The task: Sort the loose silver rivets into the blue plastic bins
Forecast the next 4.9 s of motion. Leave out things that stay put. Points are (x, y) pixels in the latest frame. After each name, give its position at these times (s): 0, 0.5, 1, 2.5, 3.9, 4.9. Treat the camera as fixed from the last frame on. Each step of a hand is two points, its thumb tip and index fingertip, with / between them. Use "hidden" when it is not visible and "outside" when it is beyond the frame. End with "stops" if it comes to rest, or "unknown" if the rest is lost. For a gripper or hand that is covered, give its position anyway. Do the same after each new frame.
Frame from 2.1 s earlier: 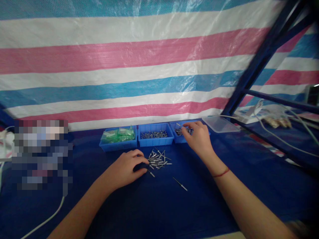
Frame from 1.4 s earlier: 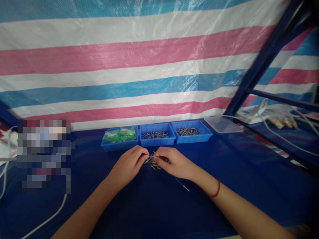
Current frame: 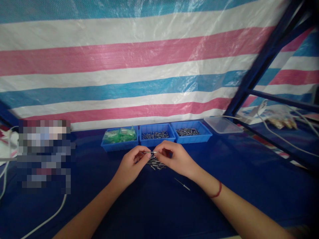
silver rivet: (154, 153) (179, 126) hidden hidden hidden hidden
silver rivet: hidden hidden (155, 166) (153, 153) (151, 153) hidden
left hand: (150, 155)/(151, 154) (151, 161)/(154, 157) (153, 165)/(155, 165) (151, 157)/(153, 157) (150, 155)/(150, 156) (147, 159)/(153, 156)
right hand: (156, 154)/(155, 156) (181, 127)/(179, 129) (173, 135)/(170, 135) (158, 152)/(157, 155) (157, 156)/(156, 157) (161, 156)/(162, 159)

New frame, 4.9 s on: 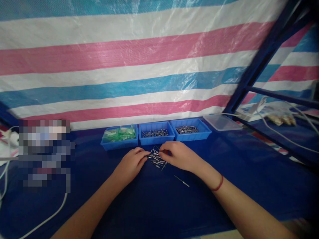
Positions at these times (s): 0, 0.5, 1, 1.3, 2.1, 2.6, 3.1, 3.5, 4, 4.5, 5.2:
silver rivet: hidden hidden (149, 156) (150, 157) (151, 154) (151, 154) (152, 151) (164, 133) hidden hidden hidden
silver rivet: hidden hidden hidden hidden hidden hidden hidden hidden (146, 155) (150, 150) (152, 151)
left hand: (147, 157)/(152, 154) (145, 154)/(150, 151) (145, 157)/(146, 159) (146, 157)/(145, 159) (150, 153)/(150, 152) (150, 153)/(151, 151) (149, 152)/(151, 151) (148, 156)/(150, 151) (143, 159)/(143, 161) (153, 156)/(155, 155) (153, 156)/(156, 157)
right hand: (160, 154)/(161, 157) (155, 159)/(156, 164) (156, 157)/(157, 162) (156, 157)/(155, 161) (153, 156)/(153, 161) (153, 156)/(152, 161) (155, 154)/(154, 155) (168, 134)/(166, 136) (178, 129)/(174, 128) (152, 152)/(152, 154) (154, 150)/(154, 152)

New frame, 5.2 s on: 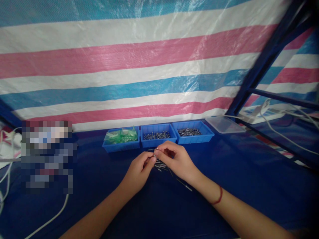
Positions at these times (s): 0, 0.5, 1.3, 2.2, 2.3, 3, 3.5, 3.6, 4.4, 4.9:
silver rivet: (186, 186) (186, 186) (186, 186) (179, 180) (178, 181) (153, 155) (153, 155) (153, 155) (175, 129) hidden
left hand: (155, 159)/(158, 160) (153, 157)/(153, 155) (171, 182)/(181, 177) (173, 181)/(172, 181) (171, 178)/(170, 180) (151, 153)/(151, 148) (151, 153)/(154, 154) (152, 153)/(154, 154) (147, 156)/(148, 153) (144, 155)/(144, 158)
right hand: (156, 153)/(156, 155) (158, 152)/(157, 153) (192, 129)/(191, 126) (161, 152)/(160, 154) (161, 152)/(160, 155) (154, 157)/(157, 165) (155, 157)/(155, 164) (155, 157)/(155, 162) (179, 131)/(177, 133) (169, 140)/(166, 138)

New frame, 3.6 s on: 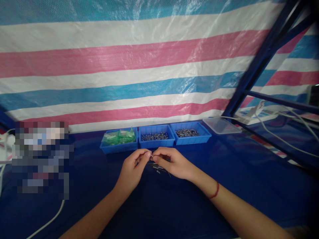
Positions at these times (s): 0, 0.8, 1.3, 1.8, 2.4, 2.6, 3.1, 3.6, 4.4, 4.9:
silver rivet: (152, 156) (173, 130) hidden hidden hidden hidden hidden hidden hidden hidden
silver rivet: hidden hidden (146, 156) (152, 154) (153, 152) (152, 152) hidden hidden hidden hidden
silver rivet: hidden hidden hidden hidden hidden hidden (156, 167) (154, 157) (154, 155) (156, 145)
left hand: (150, 154)/(152, 155) (146, 157)/(146, 154) (142, 156)/(142, 159) (153, 158)/(155, 162) (152, 157)/(152, 157) (149, 156)/(149, 153) (153, 167)/(156, 164) (150, 159)/(152, 159) (154, 160)/(155, 160) (151, 158)/(151, 154)
right hand: (153, 158)/(153, 163) (177, 132)/(175, 134) (167, 141)/(164, 139) (156, 153)/(155, 153) (157, 152)/(156, 153) (159, 151)/(159, 155) (187, 128)/(186, 128) (157, 159)/(156, 162) (156, 153)/(156, 155) (163, 147)/(161, 149)

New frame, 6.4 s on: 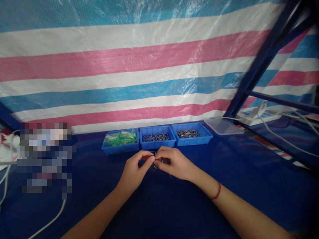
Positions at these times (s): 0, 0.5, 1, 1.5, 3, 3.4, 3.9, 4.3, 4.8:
silver rivet: (155, 157) (154, 157) (154, 156) (165, 138) hidden hidden hidden hidden hidden
silver rivet: hidden hidden hidden hidden (154, 157) (154, 158) (154, 158) (154, 156) (168, 135)
left hand: (153, 159)/(153, 156) (152, 158)/(155, 158) (151, 157)/(153, 155) (157, 167)/(154, 154) (152, 159)/(154, 159) (151, 157)/(152, 159) (151, 157)/(153, 158) (150, 156)/(152, 157) (149, 161)/(149, 159)
right hand: (157, 163)/(156, 167) (156, 163)/(156, 166) (157, 159)/(158, 161) (170, 138)/(169, 141) (155, 161)/(155, 164) (156, 162)/(155, 166) (155, 161)/(155, 164) (156, 158)/(156, 160) (174, 134)/(172, 137)

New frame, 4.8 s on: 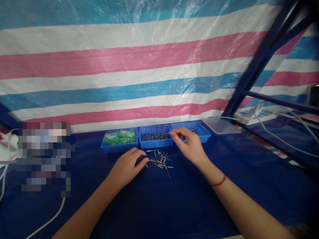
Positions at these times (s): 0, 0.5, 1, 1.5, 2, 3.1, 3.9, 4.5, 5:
silver rivet: hidden (149, 160) (151, 154) (152, 154) (150, 152) hidden hidden hidden hidden
left hand: (147, 160)/(147, 158) (147, 164)/(145, 166) (151, 158)/(152, 159) (153, 159)/(155, 161) (149, 155)/(150, 154) (148, 154)/(148, 153) (151, 154)/(151, 155) (149, 154)/(151, 154) (154, 164)/(158, 158)
right hand: (172, 133)/(170, 136) (171, 137)/(169, 133) (155, 152)/(153, 154) (155, 153)/(153, 157) (157, 154)/(156, 157) (155, 158)/(153, 162) (153, 160)/(149, 163) (156, 152)/(155, 155) (186, 126)/(187, 122)

